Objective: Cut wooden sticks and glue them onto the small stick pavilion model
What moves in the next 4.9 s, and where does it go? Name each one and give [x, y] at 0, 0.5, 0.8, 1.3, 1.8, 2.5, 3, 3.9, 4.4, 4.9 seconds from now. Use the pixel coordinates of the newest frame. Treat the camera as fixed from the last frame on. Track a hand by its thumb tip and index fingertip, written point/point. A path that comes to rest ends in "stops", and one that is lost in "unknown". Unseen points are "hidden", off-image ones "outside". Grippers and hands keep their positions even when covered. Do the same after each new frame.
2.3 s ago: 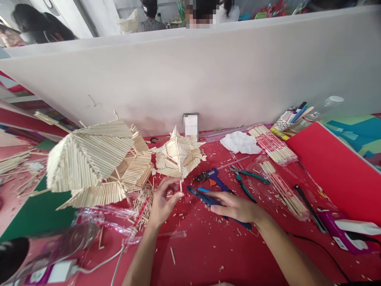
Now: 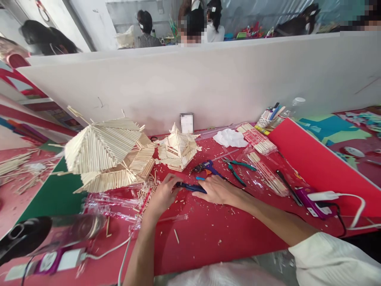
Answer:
blue hot glue gun: [207, 166] [207, 166] [207, 166] [207, 166] [207, 166] [207, 166] [207, 165] [221, 164] [205, 154] [204, 154]
left hand: [177, 187]/[184, 183] [175, 187]/[184, 184] [176, 187]/[187, 184] [180, 187]/[189, 183] [181, 186]/[188, 183] [170, 180]/[175, 180] [173, 178]/[177, 176] [174, 177]/[175, 175] stops
right hand: [194, 192]/[202, 188] [192, 189]/[198, 185] [193, 189]/[201, 186] [194, 189]/[203, 186] [195, 188]/[204, 185] [196, 198]/[204, 187] [212, 168]/[217, 170] [216, 168]/[213, 169] [198, 158]/[206, 166] [197, 158]/[204, 166]

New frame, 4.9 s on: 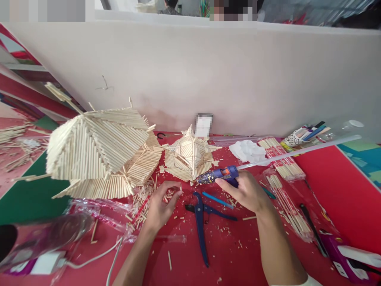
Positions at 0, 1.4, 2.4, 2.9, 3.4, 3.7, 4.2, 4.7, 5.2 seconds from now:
blue hot glue gun: [223, 174] [226, 175] [226, 174] [226, 175] [228, 175] [236, 179] [221, 182] stops
short wooden stick: [181, 189] [190, 184] [191, 183] [191, 183] [191, 183] [191, 183] hidden hidden hidden
left hand: [179, 192]/[179, 187] [187, 187]/[185, 180] [185, 187]/[184, 181] [186, 186]/[185, 181] [185, 187]/[185, 181] [168, 186]/[171, 183] [170, 194]/[173, 196] [171, 192]/[176, 193] [180, 194]/[179, 198]
right hand: [215, 179]/[219, 188] [217, 180]/[218, 185] [218, 180]/[222, 188] [218, 180]/[221, 187] [221, 181]/[220, 185] [232, 191]/[236, 193] [225, 192]/[225, 187] [222, 191]/[225, 185] [220, 193]/[221, 188]

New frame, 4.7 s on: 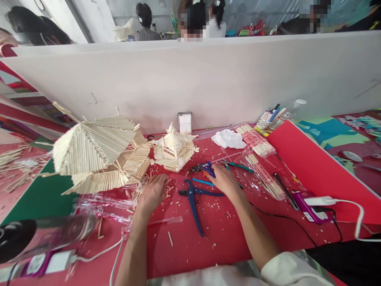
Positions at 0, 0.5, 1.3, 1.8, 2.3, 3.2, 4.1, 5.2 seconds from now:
short wooden stick: hidden [168, 177] [184, 176] [182, 171] [181, 170] [188, 180] [187, 191] [181, 190]
left hand: [164, 182]/[169, 182] [171, 181]/[171, 185] [187, 179]/[187, 191] [185, 172]/[185, 188] [183, 171]/[184, 187] [190, 183]/[188, 182] [183, 187]/[185, 190] [181, 197]/[183, 184]
right hand: [210, 175]/[211, 170] [206, 176]/[207, 172] [188, 183]/[185, 182] [188, 179]/[181, 174] [188, 178]/[180, 173] [188, 177]/[188, 182] [188, 198]/[188, 197] [178, 192]/[182, 191]

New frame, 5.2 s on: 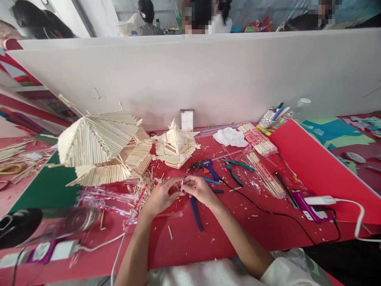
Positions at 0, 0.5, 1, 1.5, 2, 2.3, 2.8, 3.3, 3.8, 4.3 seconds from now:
blue cutting pliers: [194, 203] [194, 203] [196, 188] [194, 186] [192, 186] [191, 187] [190, 188] [189, 188] [192, 189] [193, 192]
short wooden stick: [182, 185] [174, 180] [178, 181] [178, 181] [179, 182] [179, 183] hidden hidden hidden hidden
left hand: [182, 193]/[184, 180] [171, 186]/[177, 177] [176, 187]/[179, 177] [178, 187]/[181, 179] [178, 188]/[181, 179] [177, 187]/[181, 176] [176, 187]/[183, 183] [176, 187]/[184, 183] [174, 186]/[181, 186] [176, 182]/[178, 180]
right hand: [179, 187]/[182, 186] [187, 203]/[194, 182] [202, 195]/[195, 185] [196, 192]/[189, 188] [193, 191]/[194, 193] [193, 191]/[196, 190] [191, 191]/[199, 190] [189, 191]/[199, 192] [194, 192]/[201, 190] [193, 196]/[200, 184]

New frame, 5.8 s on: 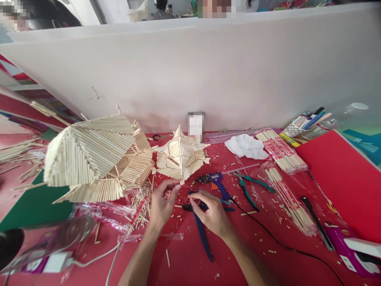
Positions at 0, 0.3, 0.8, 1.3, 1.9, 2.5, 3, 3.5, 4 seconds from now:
blue hot glue gun: [215, 178] [215, 178] [215, 178] [215, 178] [215, 178] [214, 178] [215, 178] [235, 184] [219, 186]
short wooden stick: hidden [191, 195] [193, 194] [193, 195] [189, 199] [181, 193] [181, 194] [179, 193] [179, 191]
left hand: [178, 185]/[179, 184] [179, 184]/[180, 183] [179, 184]/[180, 183] [178, 186]/[178, 182] [188, 200]/[189, 200] [184, 196]/[183, 195] [183, 197]/[183, 195] [180, 195]/[180, 193] [178, 194]/[180, 192]
right hand: [193, 200]/[188, 200] [193, 199]/[189, 199] [195, 198]/[193, 195] [195, 198]/[192, 195] [190, 200]/[189, 200] [214, 184]/[217, 184] [217, 183]/[221, 185] [227, 192]/[224, 193] [209, 188]/[212, 194]

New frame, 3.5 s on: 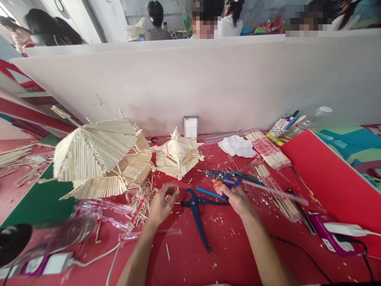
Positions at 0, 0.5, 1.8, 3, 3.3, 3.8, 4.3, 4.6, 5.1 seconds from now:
blue hot glue gun: [227, 179] [212, 180] hidden [211, 176] stops
short wooden stick: [177, 189] [177, 188] [177, 189] [184, 195] [183, 195] [183, 192] [184, 193] [186, 189] [188, 180]
left hand: [178, 191]/[178, 190] [176, 191]/[178, 189] [176, 191]/[177, 190] [187, 198]/[183, 197] [186, 199]/[183, 197] [185, 195]/[186, 195] [185, 195]/[185, 195] [181, 194]/[185, 194] [179, 192]/[183, 192]
right hand: [221, 185]/[218, 188] [204, 182]/[207, 189] unknown

